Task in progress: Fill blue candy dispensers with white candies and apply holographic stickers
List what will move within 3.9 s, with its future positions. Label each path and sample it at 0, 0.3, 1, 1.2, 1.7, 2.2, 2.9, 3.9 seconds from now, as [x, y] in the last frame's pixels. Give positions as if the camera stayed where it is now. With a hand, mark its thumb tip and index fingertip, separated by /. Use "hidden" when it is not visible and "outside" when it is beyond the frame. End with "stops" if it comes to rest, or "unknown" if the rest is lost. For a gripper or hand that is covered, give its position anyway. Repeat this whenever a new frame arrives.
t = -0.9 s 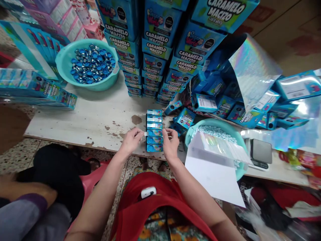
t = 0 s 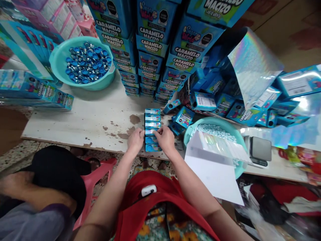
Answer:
partly used sticker sheet with white backing: [214, 164] [214, 164] [213, 169] [212, 169] [219, 168] [219, 168] [219, 168] [224, 167]
small holographic sticker: hidden hidden hidden hidden [240, 149] [152, 142] [152, 139] [152, 139]
left hand: [143, 133]/[143, 134] [150, 136]/[146, 130] [216, 136]/[214, 138] [215, 137]/[215, 139] [256, 153]/[252, 143] [146, 142]/[147, 143] [147, 141]/[144, 138] [217, 135]/[214, 138]
right hand: [157, 132]/[159, 133] [157, 132]/[160, 130] [219, 143]/[217, 137] [220, 148]/[217, 144] [264, 157]/[262, 158] [157, 141]/[158, 143] [160, 143]/[164, 136] [245, 151]/[240, 150]

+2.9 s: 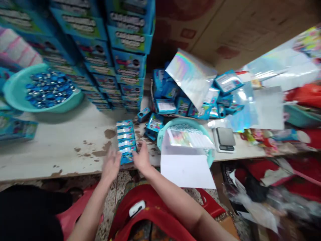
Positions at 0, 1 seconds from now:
left hand: [120, 153]/[119, 150] [184, 133]/[183, 136]
right hand: [134, 151]/[137, 144] [201, 142]/[199, 142]

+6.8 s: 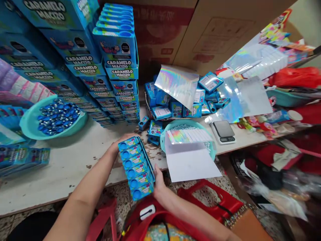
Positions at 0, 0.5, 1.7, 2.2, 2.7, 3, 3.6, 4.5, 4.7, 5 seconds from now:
tray of blue candy dispensers: [136, 168] [139, 159] [140, 155] stops
partly used sticker sheet with white backing: [190, 154] [190, 154] [190, 157] [190, 155] [190, 155] [190, 155] [190, 155] [191, 161] [188, 159] [187, 159]
small holographic sticker: hidden hidden [189, 140] [183, 152] [143, 185] [144, 183] [147, 181] stops
right hand: [156, 163]/[142, 166] [159, 159]/[144, 162] [195, 138]/[192, 138] [190, 155]/[191, 153] [146, 186]/[149, 178] [149, 181]/[149, 176] [167, 167]/[164, 162] [180, 146]/[177, 142] [186, 142]/[185, 139] [179, 140]/[178, 132]

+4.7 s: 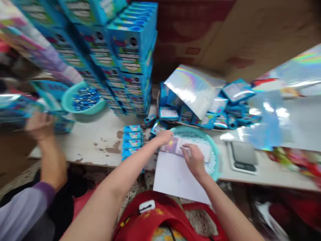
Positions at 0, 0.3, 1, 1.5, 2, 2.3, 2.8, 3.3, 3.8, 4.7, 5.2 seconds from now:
partly used sticker sheet with white backing: [181, 167] [181, 168] [175, 170] [175, 170] [175, 170] [175, 170] [181, 172] [175, 173] stops
small holographic sticker: hidden hidden [180, 152] [125, 166] [129, 161] hidden hidden hidden hidden hidden hidden
small holographic sticker: hidden hidden hidden hidden hidden hidden hidden [179, 149] [157, 154] [121, 162] [129, 152]
left hand: [172, 139]/[172, 142] [175, 138]/[174, 141] [182, 153]/[182, 153] [119, 166]/[120, 166] [125, 172]/[126, 162] [152, 143]/[152, 133] [170, 141]/[170, 143] [179, 142]/[181, 141] unknown
right hand: [183, 149]/[183, 146] [177, 146]/[178, 138] [183, 154]/[186, 153] [130, 163]/[131, 165] [135, 160]/[137, 159] [180, 148]/[180, 142] [174, 151]/[172, 145] [186, 152]/[189, 152] unknown

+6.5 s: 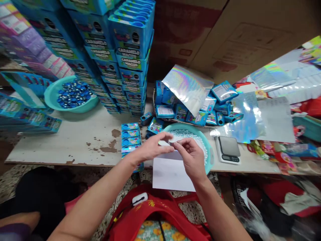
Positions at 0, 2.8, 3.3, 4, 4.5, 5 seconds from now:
full holographic sticker sheet: [188, 88] [195, 83] [195, 83] [204, 153] [189, 155] [188, 161]
left hand: [170, 140]/[172, 138] [206, 104]/[214, 98] [210, 86]/[196, 89] [167, 160]/[143, 133] [173, 160]/[162, 145] [165, 165]/[164, 160]

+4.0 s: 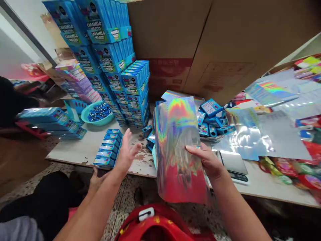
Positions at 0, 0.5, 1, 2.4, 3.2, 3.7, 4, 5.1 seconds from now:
full holographic sticker sheet: [180, 150] [174, 155] [168, 157] [153, 166] [156, 160] stops
small holographic sticker: hidden hidden hidden hidden [182, 140] [156, 140] [129, 142] [111, 135]
left hand: [143, 144]/[133, 130] [151, 151]/[149, 143] [142, 149]/[144, 148] [166, 151]/[166, 154] [178, 143]/[178, 132] [150, 136]/[149, 139] [126, 138]/[126, 141] unknown
right hand: [186, 148]/[180, 143] [192, 155]/[194, 152] [195, 154]/[195, 149] [173, 162]/[174, 158] [188, 144]/[189, 147] [165, 139]/[164, 136] [132, 142]/[136, 145] [115, 134]/[117, 132]

